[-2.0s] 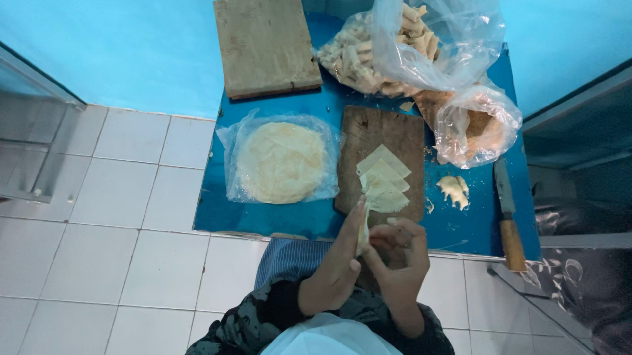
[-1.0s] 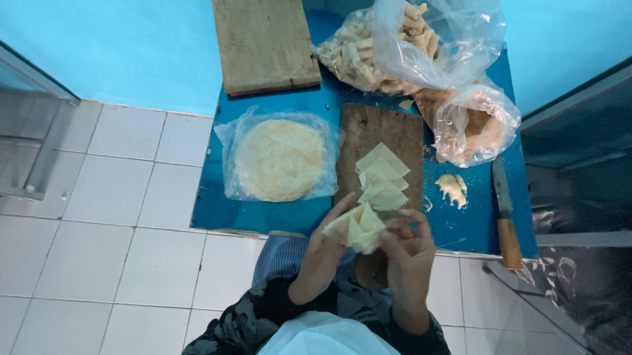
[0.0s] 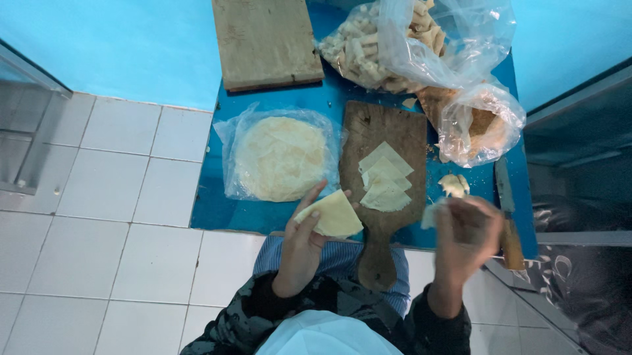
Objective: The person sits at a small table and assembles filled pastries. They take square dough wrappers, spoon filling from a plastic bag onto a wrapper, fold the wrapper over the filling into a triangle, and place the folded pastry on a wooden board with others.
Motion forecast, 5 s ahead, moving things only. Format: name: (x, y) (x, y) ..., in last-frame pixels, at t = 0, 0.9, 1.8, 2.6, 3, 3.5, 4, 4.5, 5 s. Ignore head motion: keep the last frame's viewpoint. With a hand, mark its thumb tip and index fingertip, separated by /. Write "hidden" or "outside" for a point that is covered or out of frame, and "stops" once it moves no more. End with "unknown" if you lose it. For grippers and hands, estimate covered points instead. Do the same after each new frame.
stack of cut dough wrappers: (333, 215) (342, 219) (351, 226) (332, 216) (360, 230) (334, 222) (300, 204) (323, 236) (325, 239)
thin dough wrapper: (432, 215) (385, 200) (384, 194) stops
thin dough wrapper: hidden hidden (390, 223) (386, 208) stops
thin dough wrapper: hidden hidden hidden hidden hidden (416, 232) (380, 231) (383, 234) (377, 236)
left hand: (316, 208)/(325, 180) (319, 213)/(335, 187) (345, 231)/(345, 191) (318, 215)/(321, 181) (339, 233)/(356, 197) (324, 220)/(324, 185) (286, 206)/(281, 164) (315, 215)/(330, 200) (321, 221)/(335, 209)
right hand: (437, 209)/(457, 200) (372, 220)/(382, 202) (394, 232)/(408, 212) (379, 231)/(398, 219) (356, 247)/(377, 237) (431, 238)/(447, 225) (380, 236)/(388, 225) (397, 232)/(409, 217) (383, 217)/(386, 203)

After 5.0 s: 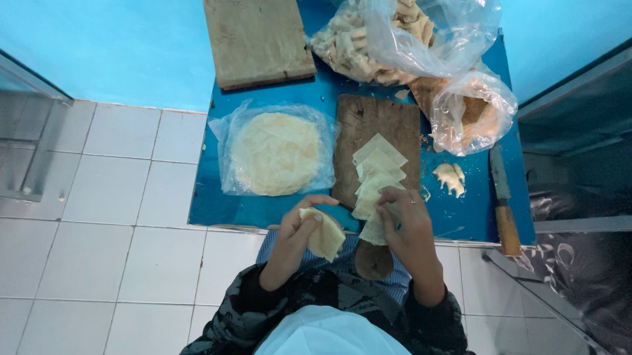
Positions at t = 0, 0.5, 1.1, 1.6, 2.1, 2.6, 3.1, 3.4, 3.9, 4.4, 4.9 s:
stack of cut dough wrappers: (324, 233) (326, 227) (314, 171) (294, 161) stops
left hand: (319, 216)/(333, 203) (315, 210)/(328, 190) (302, 169)/(305, 148) (345, 209)/(349, 188) (367, 237)/(371, 222) stops
right hand: (381, 210)/(384, 196) (385, 208)/(389, 194) (467, 199)/(460, 177) (443, 214)/(432, 197) (407, 227)/(388, 208) (398, 216)/(378, 191) (404, 203)/(385, 182) (406, 201)/(388, 179) (454, 205)/(440, 184) (419, 194)/(401, 169) (403, 174)/(383, 150)

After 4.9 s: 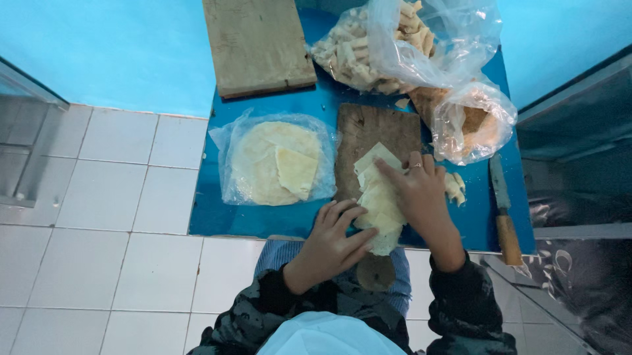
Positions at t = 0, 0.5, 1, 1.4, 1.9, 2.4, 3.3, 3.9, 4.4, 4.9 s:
small white plastic spoon: hidden hidden hidden hidden (476, 128) (482, 115) (470, 125) (485, 116) (483, 128) (470, 126)
left hand: (369, 246)/(373, 231) (369, 247)/(373, 232) (368, 244)/(372, 230) (366, 239)/(371, 224) (365, 234)/(370, 220) (367, 236)/(371, 216) (363, 233)/(352, 228) (359, 226)/(347, 224) (361, 230)/(349, 228) (361, 228)/(351, 218)
right hand: (402, 182)/(382, 158) (409, 175)/(385, 153) (408, 171)/(389, 139) (419, 172)/(401, 147) (456, 130)/(479, 112) (471, 123)/(489, 107) (494, 134)/(519, 123) (474, 127)/(490, 114) (513, 140)/(543, 132) (493, 133)/(518, 122)

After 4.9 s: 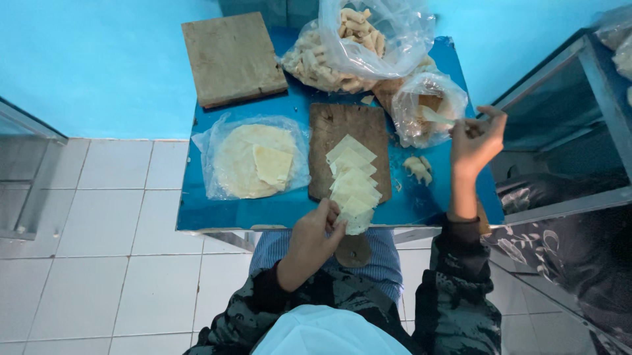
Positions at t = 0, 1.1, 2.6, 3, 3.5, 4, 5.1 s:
small white plastic spoon: (438, 117) (369, 214) (432, 118) stops
left hand: (346, 222)/(336, 213) (339, 218)/(333, 202) (353, 229)/(352, 209) (355, 229)/(354, 217) (356, 231)/(357, 224) (354, 234)/(355, 224) (350, 238)/(351, 232)
right hand: (460, 122)/(480, 109) (402, 219)/(421, 207) (378, 223)/(395, 205) (366, 227)/(384, 209) (373, 238)/(377, 223) (367, 230)/(379, 219) (364, 237)/(370, 224)

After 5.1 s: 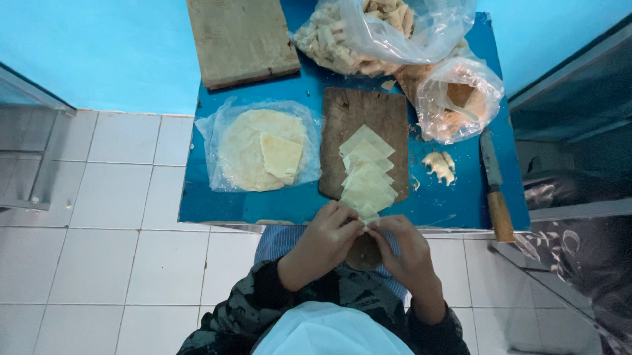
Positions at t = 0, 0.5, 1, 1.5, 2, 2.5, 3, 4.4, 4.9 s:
thin dough wrapper: (367, 221) (367, 217) (366, 212) (366, 208) (364, 199) (365, 203) (370, 211) outside outside
left hand: (360, 233)/(360, 227) (361, 225)/(362, 220) (361, 223)/(359, 215) (359, 218)/(358, 208) (357, 208)/(358, 189) (362, 212)/(357, 195) (366, 220)/(366, 207) (351, 204)/(349, 189) (350, 204)/(348, 190)
right hand: (374, 232)/(381, 220) (375, 225)/(381, 198) (371, 224)/(374, 211) (373, 218)/(377, 207) (377, 208)/(375, 192) (372, 209)/(380, 177) (375, 216)/(393, 187) (461, 109)/(477, 93) (451, 96)/(464, 71)

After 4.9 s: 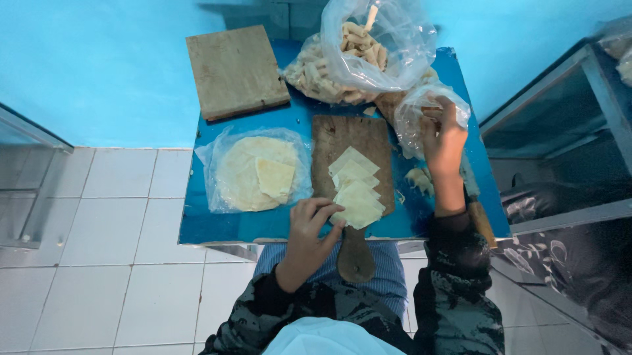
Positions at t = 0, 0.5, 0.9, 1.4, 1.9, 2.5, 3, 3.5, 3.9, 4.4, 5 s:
small white plastic spoon: (438, 122) (435, 117) (461, 130) (372, 206) (374, 204) (438, 165) (431, 127) stops
left hand: (342, 222)/(340, 209) (340, 223)/(329, 204) (343, 219)/(337, 212) (345, 212)/(336, 199) (344, 212)/(334, 196) (351, 214)/(347, 199) (355, 216)/(358, 207) (356, 221)/(356, 213) (355, 221)/(356, 214) (356, 220)/(356, 208) (358, 231)/(355, 215)
right hand: (428, 119)/(436, 98) (461, 117)/(482, 102) (492, 136)/(519, 123) (403, 206)/(419, 190) (407, 209)/(422, 199) (470, 175)/(489, 169) (417, 183)/(433, 171) (376, 220)/(387, 203) (378, 220)/(394, 201) (365, 221)/(379, 206) (373, 222)/(376, 208)

